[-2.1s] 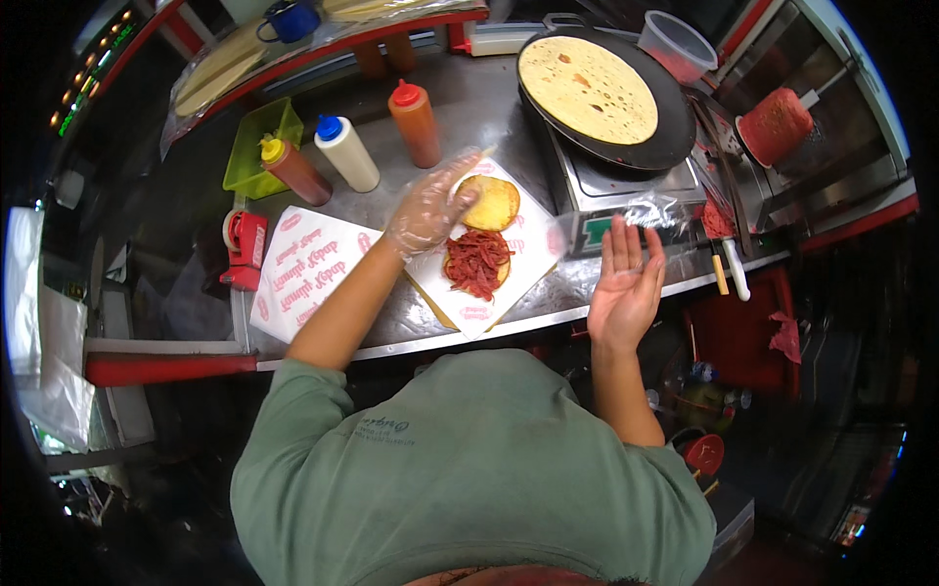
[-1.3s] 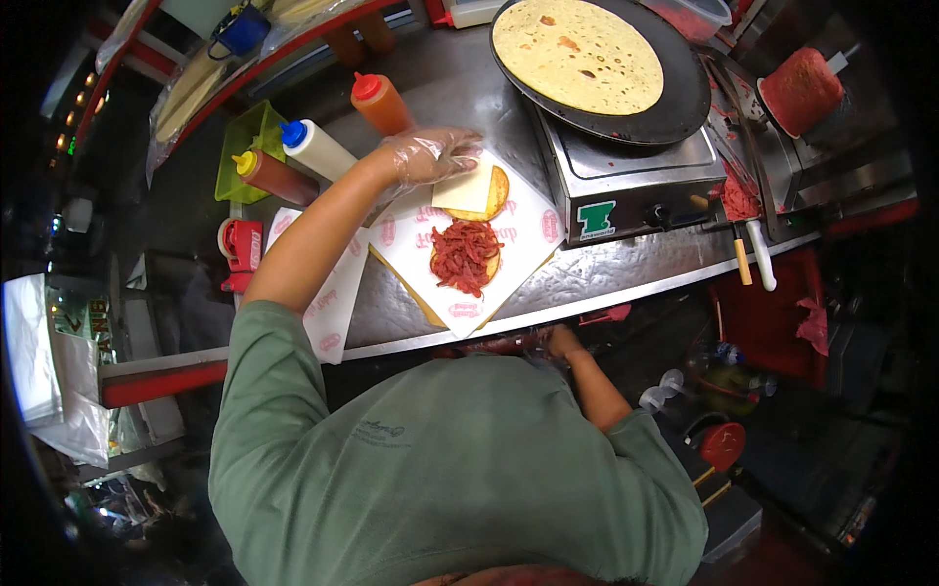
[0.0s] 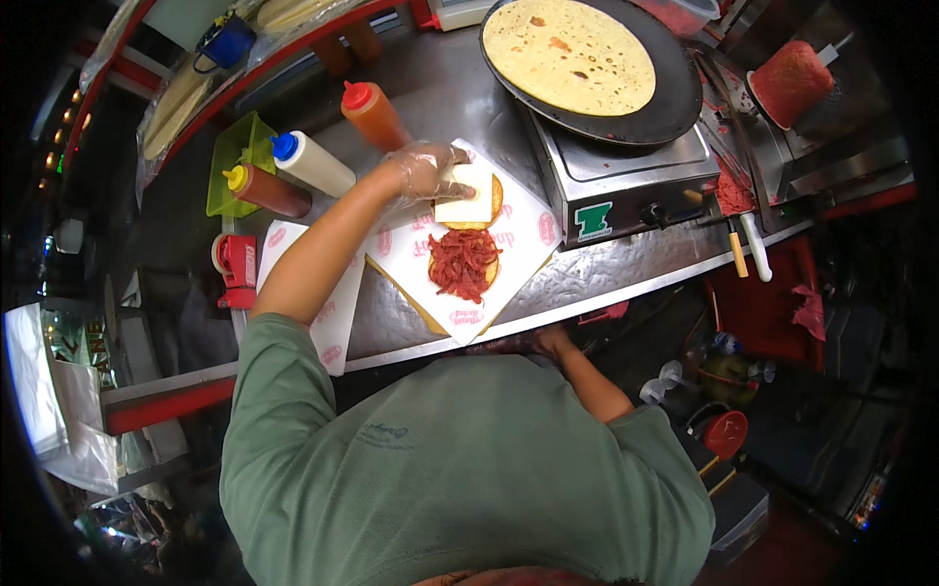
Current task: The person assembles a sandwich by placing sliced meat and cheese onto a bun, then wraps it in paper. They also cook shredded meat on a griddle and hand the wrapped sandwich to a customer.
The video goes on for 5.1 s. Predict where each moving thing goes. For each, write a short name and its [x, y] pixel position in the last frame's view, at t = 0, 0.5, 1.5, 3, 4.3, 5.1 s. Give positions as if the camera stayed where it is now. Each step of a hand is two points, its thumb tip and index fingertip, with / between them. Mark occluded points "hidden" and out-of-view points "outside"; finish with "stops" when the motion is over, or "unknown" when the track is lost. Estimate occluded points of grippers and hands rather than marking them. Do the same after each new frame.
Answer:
cheese slice: [465, 198] [463, 302] [472, 221] hidden hidden hidden
top bun: [480, 204] [465, 260] [456, 184] hidden hidden hidden
printed sandwich wrapping paper: [467, 242] [467, 242] [472, 257] [463, 214] [465, 259] [441, 249]
left hand: [470, 197]/[462, 163] [460, 326]/[464, 275] [474, 241]/[480, 191] [483, 183]/[465, 157] [487, 254]/[472, 214] [399, 241]/[355, 226]
right hand: [537, 333]/[532, 330] [533, 352]/[524, 348] [484, 320]/[474, 312] [446, 147]/[457, 140] [507, 262]/[528, 268] [441, 279]/[427, 258]

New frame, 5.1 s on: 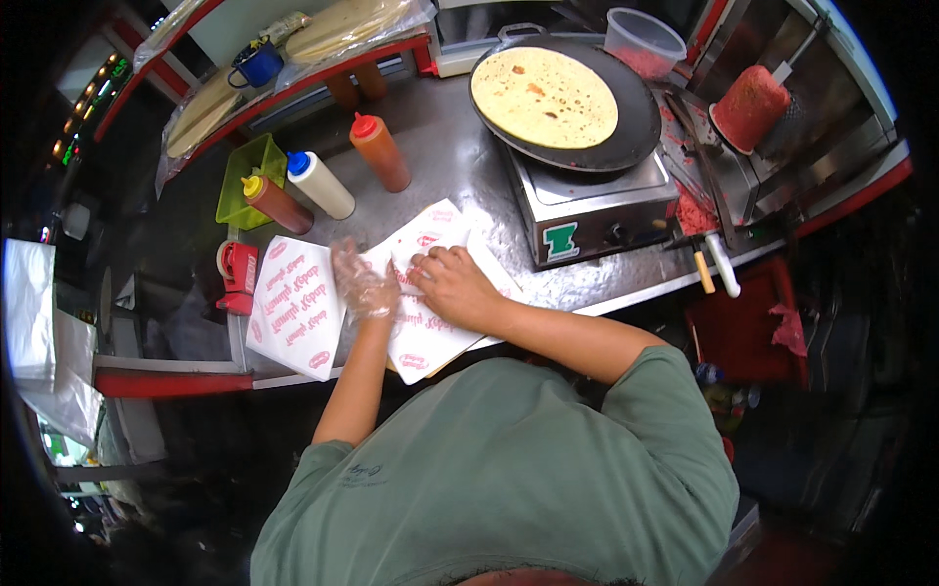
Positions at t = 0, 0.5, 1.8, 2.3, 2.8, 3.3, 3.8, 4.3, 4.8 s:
printed sandwich wrapping paper: [428, 267] [429, 264] [433, 261] [428, 275] [433, 256] [449, 245] [447, 263] [427, 275] [442, 263]
left hand: [391, 263]/[352, 246] [410, 279]/[408, 253] [441, 271]/[419, 239] [427, 265]/[406, 235] [438, 260]/[416, 251] [451, 262]/[432, 247] [444, 256]/[426, 241] [438, 260]/[416, 246] [427, 249]/[414, 253]
right hand: [426, 296]/[415, 276] [426, 299]/[424, 285] [439, 233]/[437, 225] [445, 299]/[424, 257] [476, 238]/[461, 228] [231, 272]/[234, 280] [253, 329]/[256, 335] [350, 272]/[360, 280] [449, 258]/[478, 267]

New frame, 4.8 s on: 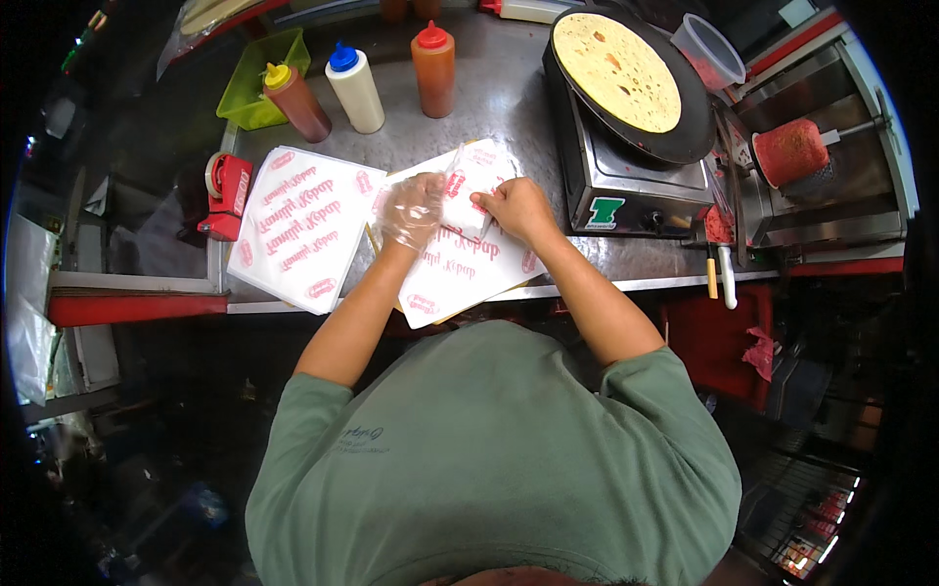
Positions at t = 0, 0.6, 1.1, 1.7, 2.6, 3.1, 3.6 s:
printed sandwich wrapping paper: [464, 202] [461, 187] [460, 195] [460, 191] [443, 198] stops
metal tongs: [718, 186] [718, 186] [718, 186] hidden hidden [712, 169] [725, 103]
left hand: [456, 184]/[434, 185] [456, 184]/[433, 172] [459, 186]/[449, 180] [450, 178]/[431, 146] [134, 446]/[156, 399] unknown
right hand: [475, 198]/[503, 215] [481, 207]/[503, 215] [515, 231]/[512, 239] [518, 250]/[516, 258] [231, 60]/[226, 56] [704, 170]/[711, 168] [720, 113]/[724, 127]

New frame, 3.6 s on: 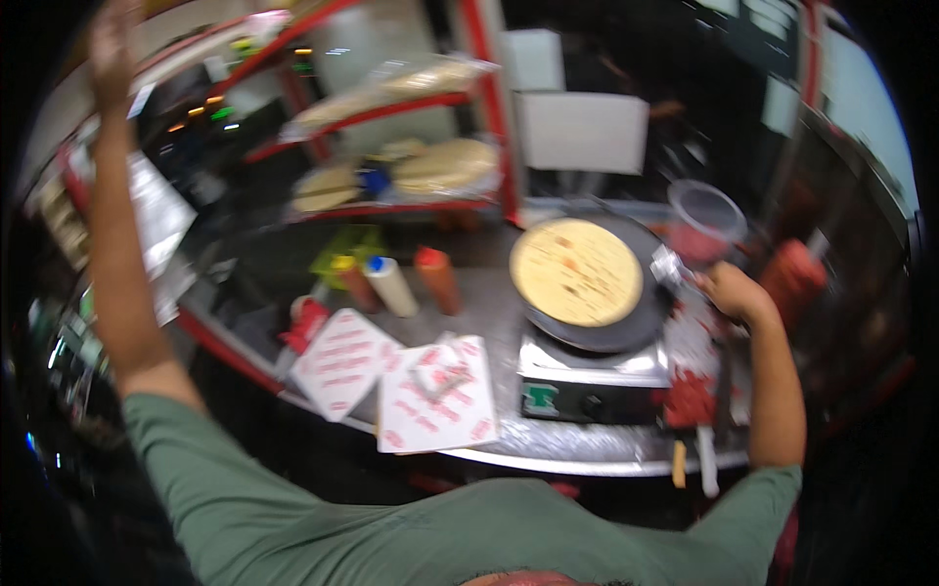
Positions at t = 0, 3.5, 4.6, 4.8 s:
metal tongs: [679, 271] [703, 196] [701, 191] [703, 225]
clear plastic bag: hidden [155, 285] [316, 377] [281, 411]
bunch of red meat strips: hidden [698, 210] [592, 297] [592, 297]
right hand: [693, 283]/[705, 295] [722, 196]/[722, 191] [715, 200]/[728, 202] [700, 230]/[707, 230]

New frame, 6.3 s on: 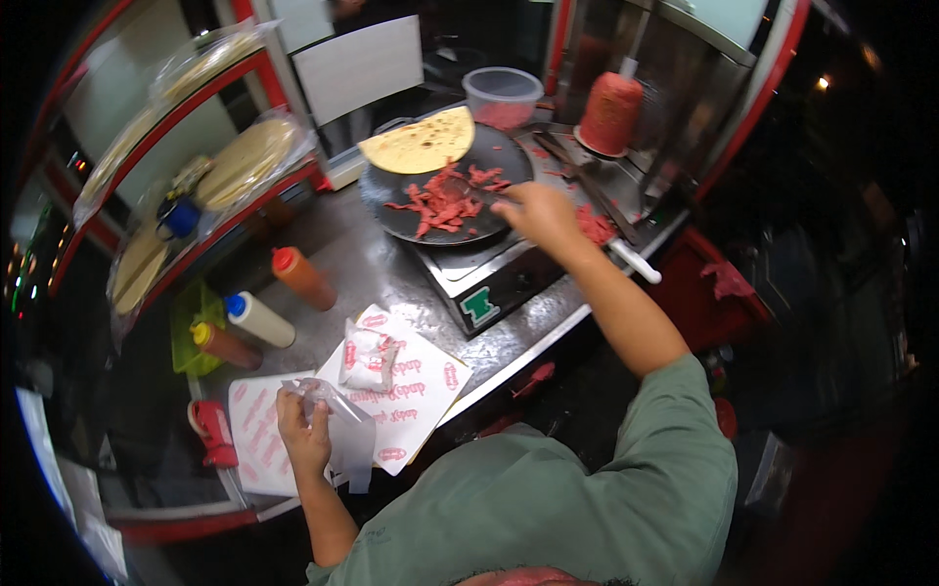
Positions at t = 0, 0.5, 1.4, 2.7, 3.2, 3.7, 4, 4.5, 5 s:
printed sandwich wrapping paper: [368, 359] [368, 359] [368, 359] hidden [384, 352] [384, 369] [421, 380] [422, 386] [405, 342]
metal tongs: [477, 192] [581, 177] [574, 202] stops
clear plastic bag: [340, 425] [353, 432] [384, 446] [344, 521] [341, 458] [309, 276] [348, 305] [337, 329] [381, 341]
orange sauce bottle with red cap: [304, 278] [304, 278] [304, 278] [284, 363] [279, 376] stops
left hand: [321, 404]/[313, 388] [345, 421]/[308, 407] [299, 451]/[315, 445] [350, 537]/[306, 509] [316, 470]/[305, 461] [298, 281]/[274, 261] [362, 336]/[344, 319] [336, 357]/[333, 354] [369, 383]/[349, 374]
right hand: [505, 195]/[515, 186] [582, 189]/[591, 183] [399, 382]/[400, 379] [302, 381]/[286, 336] [387, 352]/[357, 349] [405, 376]/[381, 346] [426, 382]/[396, 342] [426, 394]/[384, 351] [399, 351]/[413, 317]

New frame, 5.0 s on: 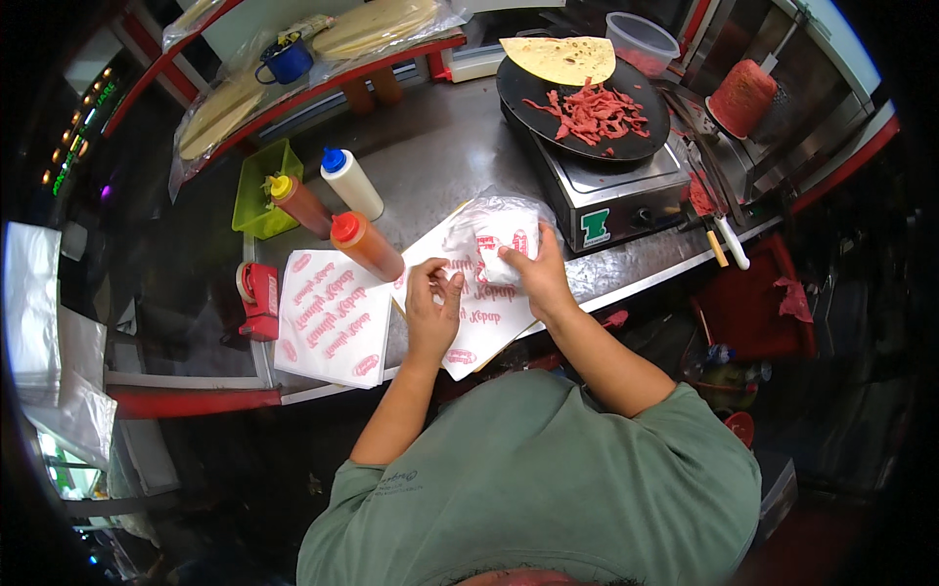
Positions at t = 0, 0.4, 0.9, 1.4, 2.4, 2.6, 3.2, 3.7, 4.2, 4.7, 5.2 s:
printed sandwich wrapping paper: [506, 245] [517, 244] [495, 241] [496, 248] [461, 256] [461, 256] [576, 267] [751, 336] [816, 263] [837, 265] [827, 260]
clear plastic bag: [487, 234] [509, 234] [493, 248] [495, 261] [470, 271] [472, 267] [615, 261] [762, 333] [831, 265] [844, 260] [831, 258]
left hand: [462, 275]/[440, 262] [473, 267]/[459, 267] [483, 301]/[486, 306] [477, 294]/[484, 303] [487, 329]/[455, 328] [488, 324]/[470, 324] [568, 297]/[550, 275] [750, 356]/[758, 308] [831, 283]/[835, 244] [802, 261]/[798, 257] [774, 297]/[769, 284]
right hand: [501, 250]/[521, 221] [514, 252]/[520, 236] [495, 241]/[502, 234] [500, 253]/[502, 240] [520, 279]/[521, 248] [514, 252]/[523, 226] [653, 229]/[641, 226] [774, 322]/[768, 317] [832, 269]/[829, 262] [849, 248]/[848, 238] [834, 264]/[840, 256]

